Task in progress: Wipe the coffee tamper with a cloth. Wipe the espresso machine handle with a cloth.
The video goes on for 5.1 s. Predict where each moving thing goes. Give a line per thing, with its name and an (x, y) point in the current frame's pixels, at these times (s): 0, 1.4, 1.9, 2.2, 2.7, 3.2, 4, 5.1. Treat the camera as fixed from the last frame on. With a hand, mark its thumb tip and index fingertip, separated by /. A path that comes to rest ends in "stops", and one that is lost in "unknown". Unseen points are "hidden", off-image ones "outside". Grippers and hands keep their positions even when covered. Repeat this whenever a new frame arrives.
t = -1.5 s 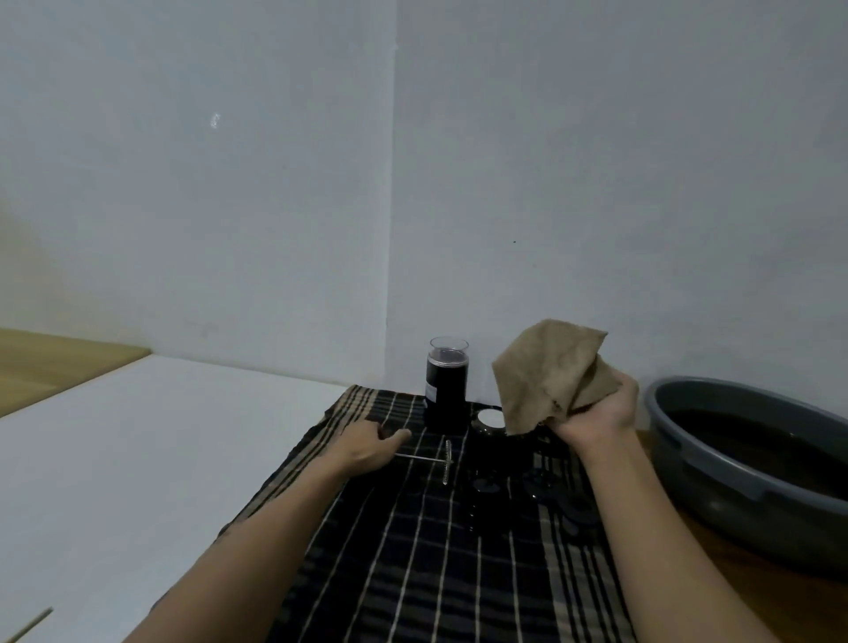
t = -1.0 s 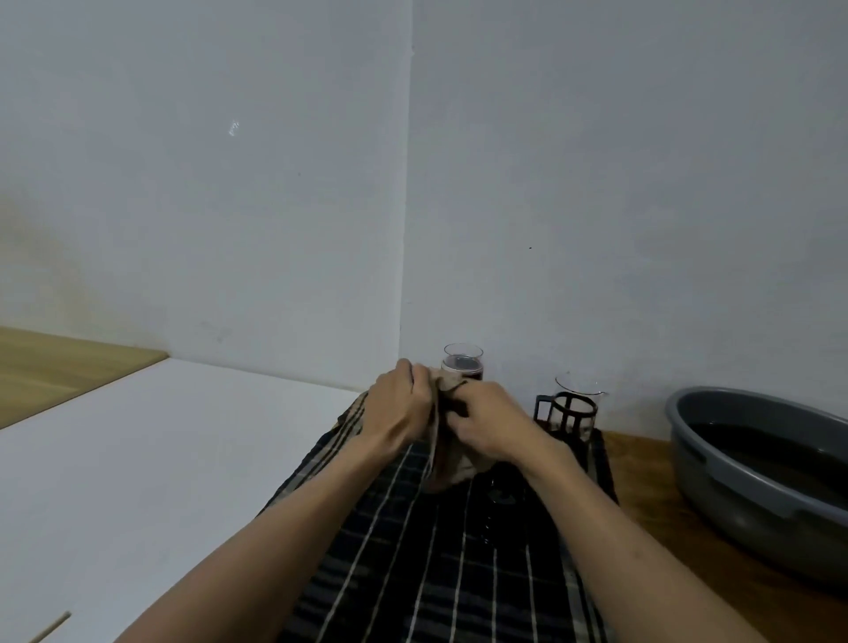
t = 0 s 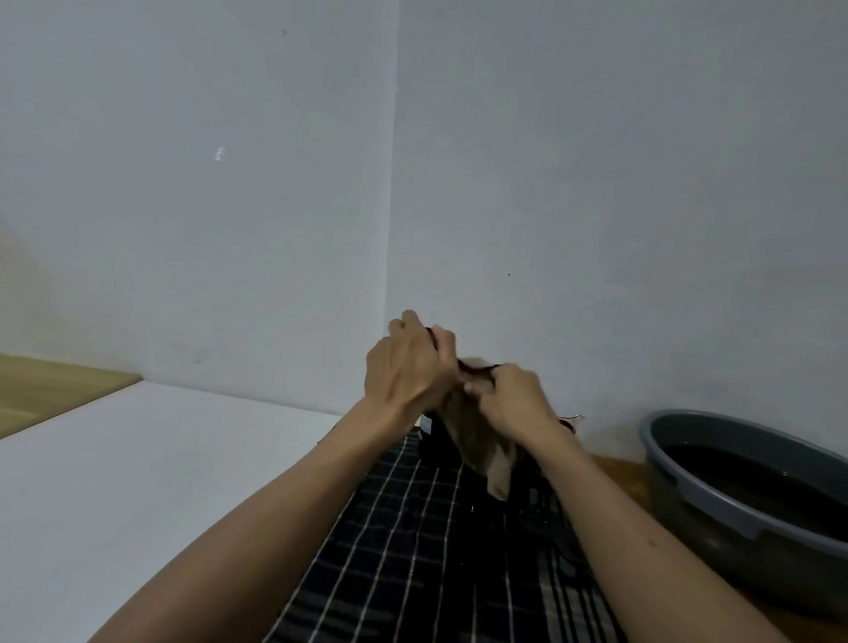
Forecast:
beige wiping cloth: (477, 427) (515, 373) (483, 386) (466, 368) (487, 427) (457, 384) (536, 344) (458, 369)
French press plunger with black lid: (440, 353) (433, 367) (436, 360) (453, 349) (467, 361) (458, 362) (445, 364) (455, 354)
left hand: (431, 323)/(420, 341) (419, 373)/(422, 384) (415, 388)/(428, 386) (432, 376)/(447, 373) (418, 357)/(437, 369) (425, 375)/(435, 383) (416, 370)/(428, 378) (423, 378)/(422, 374)
right hand: (470, 382)/(482, 391) (515, 332)/(512, 349) (494, 334)/(486, 375) (461, 343)/(455, 358) (460, 385)/(449, 397) (462, 373)/(487, 397) (543, 291)/(523, 323) (435, 381)/(473, 403)

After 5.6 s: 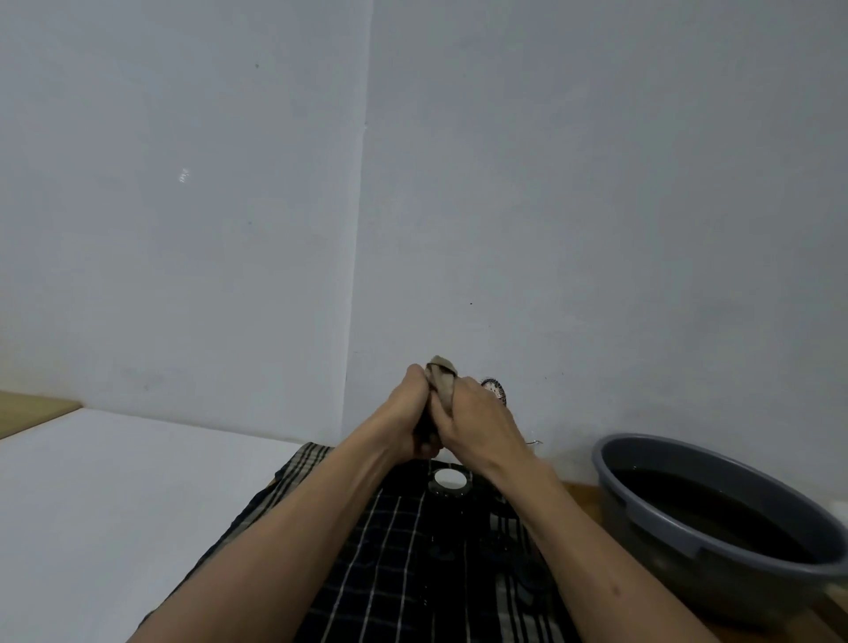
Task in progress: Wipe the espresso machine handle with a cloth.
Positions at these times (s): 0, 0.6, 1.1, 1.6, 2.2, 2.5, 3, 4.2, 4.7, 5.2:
beige wiping cloth: (441, 384) (433, 391) (496, 394) (557, 385) (589, 390) (584, 401) (596, 403) hidden hidden (435, 514)
French press plunger with black lid: (453, 404) (431, 384) (449, 358) (498, 369) (517, 409) (520, 429) (527, 443) hidden hidden (514, 448)
black cylindrical grinder body: (444, 573) (444, 573) (444, 573) (444, 573) (444, 573) (444, 573) (444, 573) (444, 573) (436, 568) (403, 484)
left hand: (423, 383)/(434, 402) (403, 394)/(411, 396) (439, 340)/(422, 361) (514, 356)/(491, 334) (527, 406)/(514, 362) (492, 420)/(524, 404) (506, 429)/(543, 433) (474, 425)/(478, 413) (460, 563)/(447, 545) (407, 447)/(425, 477)
right hand: (430, 390)/(442, 400) (433, 420)/(444, 432) (510, 369)/(531, 404) (571, 347)/(566, 397) (602, 353)/(597, 395) (597, 364)/(590, 409) (613, 367)/(602, 411) unknown

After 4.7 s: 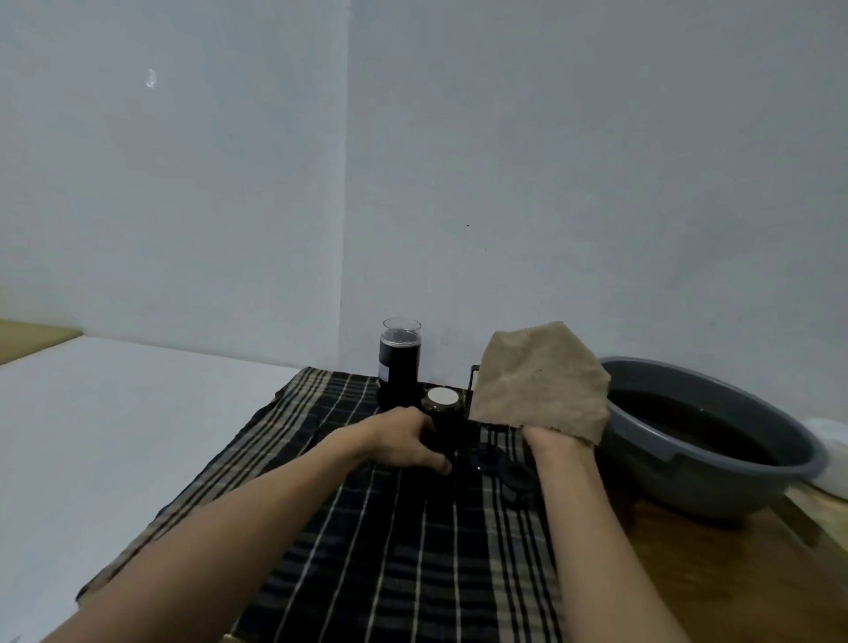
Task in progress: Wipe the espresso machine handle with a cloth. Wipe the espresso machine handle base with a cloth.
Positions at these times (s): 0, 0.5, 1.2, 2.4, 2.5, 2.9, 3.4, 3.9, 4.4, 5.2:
beige wiping cloth: hidden (425, 421) (429, 430) (431, 373) (403, 345) (420, 356) (410, 380) (442, 381) (440, 388) (430, 420)
black cylindrical grinder body: (427, 471) (395, 396) (388, 390) (374, 365) (381, 363) (413, 353) (393, 367) (419, 363) (429, 376) (427, 383)
left hand: (449, 466)/(438, 452) (399, 363)/(416, 390) (398, 351)/(389, 380) (368, 328)/(386, 353) (382, 336)/(402, 357) (385, 317)/(417, 352) (403, 339)/(424, 350) (417, 333)/(441, 360) (421, 333)/(457, 366) (407, 338)/(428, 381)

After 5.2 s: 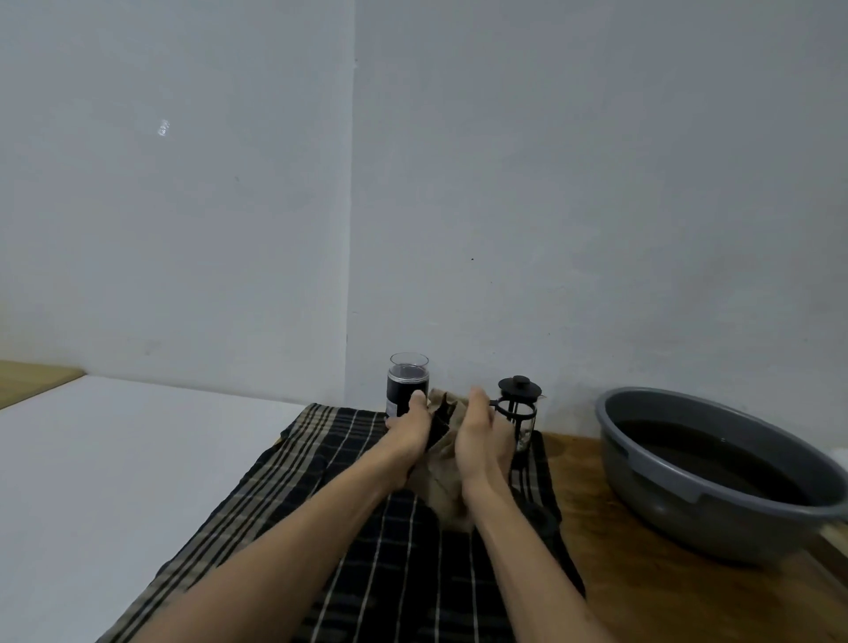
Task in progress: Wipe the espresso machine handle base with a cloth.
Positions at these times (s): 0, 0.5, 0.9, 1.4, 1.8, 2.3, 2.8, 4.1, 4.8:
beige wiping cloth: (444, 464) (469, 423) (435, 449) (441, 459) (464, 395) (481, 405) (548, 401) (481, 411) (467, 402)
black cylindrical grinder body: (439, 423) (458, 425) (433, 431) (403, 438) (390, 464) (363, 503) (387, 510) stops
smoky translucent cup with white base: hidden hidden hidden hidden hidden hidden (452, 456) (466, 395) (461, 392)
left hand: (417, 376)/(438, 420) (425, 380)/(470, 407) (409, 393)/(428, 415) (421, 388)/(431, 418) (421, 445)/(419, 455) (402, 497)/(365, 471) (442, 460)/(417, 435) (443, 356)/(460, 387) (454, 359)/(465, 382)
right hand: (479, 383)/(452, 421) (493, 393)/(473, 402) (459, 384)/(435, 390) (449, 387)/(433, 424) (483, 369)/(472, 367) (514, 387)/(487, 366) (609, 421)/(570, 382) (439, 410)/(435, 410) (460, 437)/(470, 443)

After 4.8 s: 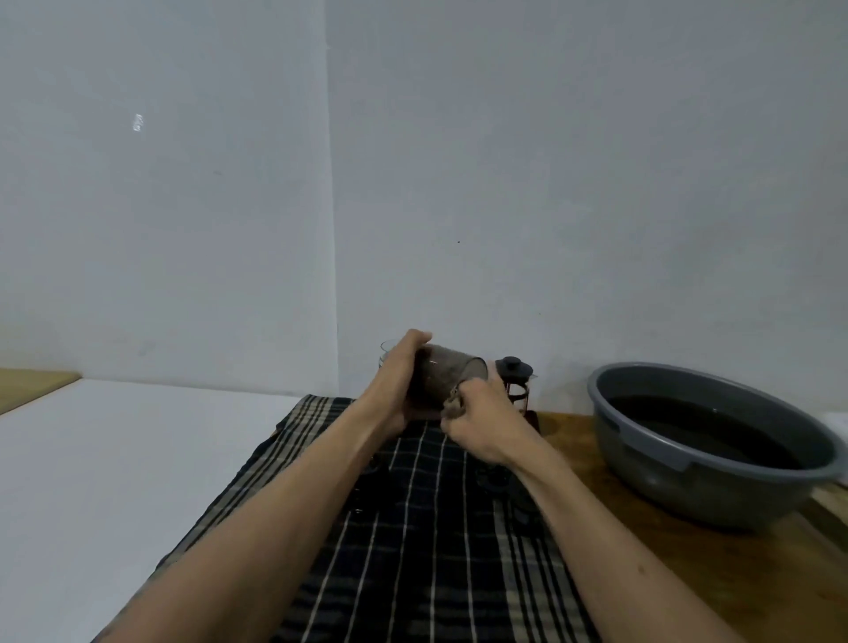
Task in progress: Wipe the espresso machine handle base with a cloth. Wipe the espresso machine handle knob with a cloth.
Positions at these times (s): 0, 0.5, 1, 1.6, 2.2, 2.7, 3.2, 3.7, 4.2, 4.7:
beige wiping cloth: (453, 384) (448, 388) (448, 383) (415, 348) (462, 349) (470, 383) (468, 384) (459, 360) (468, 362) (429, 360)
smoky translucent cup with white base: (447, 375) (441, 383) (436, 376) (395, 364) (438, 354) (445, 391) (432, 387) (444, 385) (445, 408) (412, 357)
left hand: (439, 343)/(451, 365) (428, 349)/(439, 357) (411, 331)/(435, 353) (395, 318)/(395, 333) (442, 309)/(435, 313) (442, 326)/(433, 321) (437, 334)/(449, 370) (421, 324)/(461, 378) (466, 350)/(479, 395) (384, 322)/(418, 360)
right hand: (448, 420)/(456, 425) (449, 434)/(447, 418) (436, 436)/(408, 382) (415, 332)/(403, 305) (478, 320)/(431, 341) (471, 364)/(437, 366) (465, 336)/(433, 365) (468, 327)/(456, 364) (490, 331)/(475, 360) (426, 358)/(396, 375)

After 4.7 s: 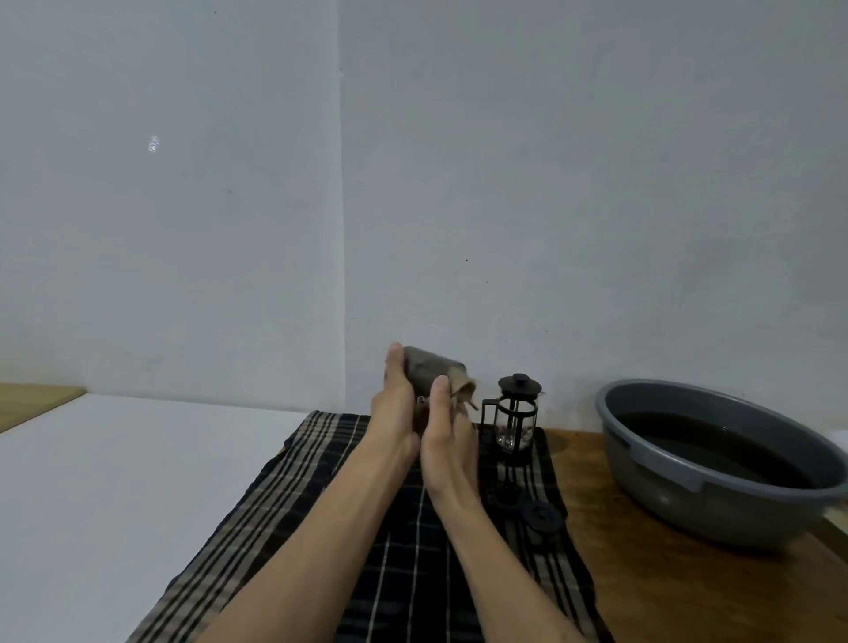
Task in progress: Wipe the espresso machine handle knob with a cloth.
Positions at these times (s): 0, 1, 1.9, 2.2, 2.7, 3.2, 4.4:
beige wiping cloth: (444, 378) (526, 392) (587, 476) (534, 490) (538, 489) (528, 492) (529, 457)
smoky translucent cup with white base: (429, 375) (444, 470) (442, 478) stops
small black filter basket: (542, 524) (542, 524) (531, 459) (508, 459) (506, 457) (491, 431) (500, 456)
left hand: (399, 340)/(430, 377) (472, 468)/(431, 437) (527, 454)/(522, 442) (507, 443)/(504, 446) (507, 443)/(499, 444) (452, 411)/(489, 423) (464, 441)/(473, 449)
right hand: (442, 376)/(411, 393) (563, 377)/(518, 359) (541, 454)/(545, 458) (490, 479)/(502, 473) (495, 480)/(498, 448) (488, 444)/(494, 454) (515, 477)/(523, 481)

